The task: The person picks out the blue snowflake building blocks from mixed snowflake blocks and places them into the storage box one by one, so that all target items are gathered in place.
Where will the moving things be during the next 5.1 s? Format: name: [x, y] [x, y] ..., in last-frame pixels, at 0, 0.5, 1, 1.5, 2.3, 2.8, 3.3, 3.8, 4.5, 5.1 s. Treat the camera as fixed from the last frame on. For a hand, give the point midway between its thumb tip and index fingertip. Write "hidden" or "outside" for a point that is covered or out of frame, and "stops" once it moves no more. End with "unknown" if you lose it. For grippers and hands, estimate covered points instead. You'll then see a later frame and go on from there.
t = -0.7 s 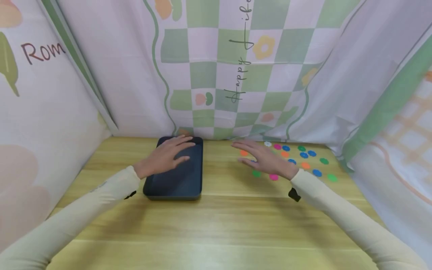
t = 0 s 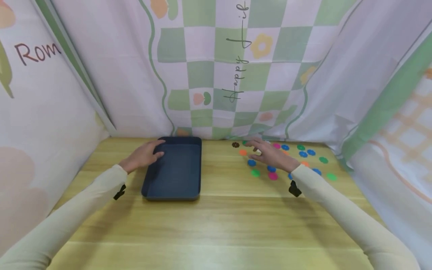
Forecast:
dark blue storage tray: [173, 169] [176, 169] [186, 169] [194, 171] [198, 171] stops
blue snowflake block: [252, 163] [252, 163] [252, 163] [251, 162] [249, 160] [236, 151] [214, 146] [201, 148] [186, 150] [185, 151]
left hand: [173, 146] [167, 146] [174, 152] [181, 154] [184, 154] stops
right hand: [256, 152] [259, 155] [258, 160] [260, 163] [260, 159] [247, 149] [227, 144] [213, 147] [197, 149] [200, 149]

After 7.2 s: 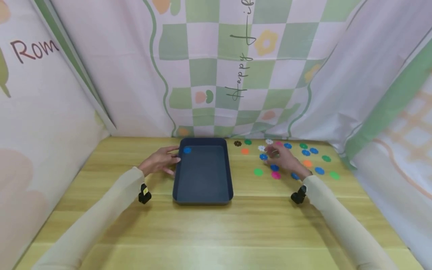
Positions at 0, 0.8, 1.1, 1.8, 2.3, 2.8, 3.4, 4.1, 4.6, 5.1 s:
dark blue storage tray: [203, 171] [203, 171] [203, 171] [203, 171] [203, 171] [205, 171] [211, 174] stops
blue snowflake block: [263, 157] [263, 157] [263, 157] [257, 155] [242, 149] [216, 149] [201, 155] [193, 162] stops
right hand: [273, 156] [272, 158] [272, 157] [267, 152] [253, 147] [228, 146] [213, 153] [205, 161] [207, 160] [220, 150]

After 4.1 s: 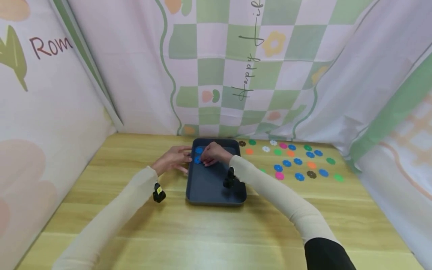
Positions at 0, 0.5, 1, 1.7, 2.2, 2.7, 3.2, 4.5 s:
blue snowflake block: [278, 168] [278, 168] [278, 168] [278, 168] [278, 168] [278, 168] [277, 165] [249, 153]
right hand: [210, 160] [212, 158] [225, 149] [261, 139] [282, 150] [288, 164] [284, 166] [260, 151]

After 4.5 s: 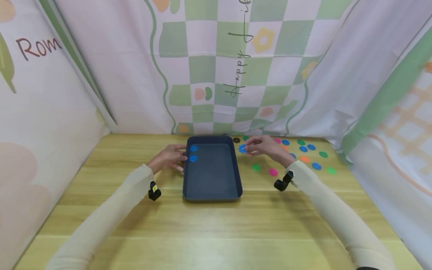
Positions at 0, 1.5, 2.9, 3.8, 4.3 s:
blue snowflake block: [243, 149] [195, 168] stops
right hand: [254, 148] [206, 165] [217, 155] [262, 147] [282, 148]

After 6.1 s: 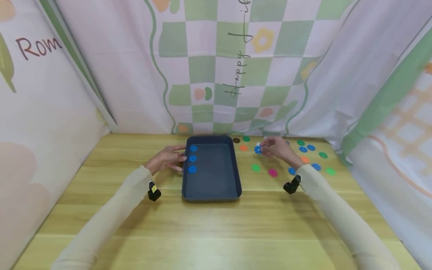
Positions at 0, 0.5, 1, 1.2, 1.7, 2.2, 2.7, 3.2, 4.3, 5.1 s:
blue snowflake block: [258, 149] [236, 150] [212, 160] [206, 165] [197, 176] [192, 179] stops
right hand: [269, 148] [248, 148] [225, 158] [218, 163] [208, 174] [205, 178] [206, 176] [208, 170] [246, 149] [283, 154]

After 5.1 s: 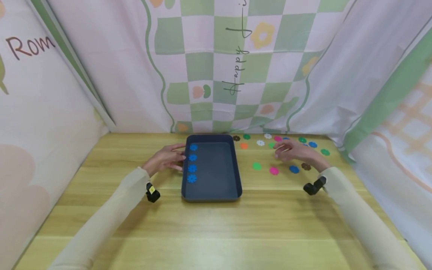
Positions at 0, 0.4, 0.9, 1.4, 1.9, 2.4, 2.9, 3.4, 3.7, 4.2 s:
blue snowflake block: [294, 170] [294, 170] [294, 170] [293, 168] [282, 164] [258, 158] [233, 162] [212, 177] [202, 181] [194, 187]
right hand: [284, 152] [297, 156] [300, 166] [300, 169] [290, 162] [269, 155] [245, 158] [222, 173] [213, 177] [206, 184]

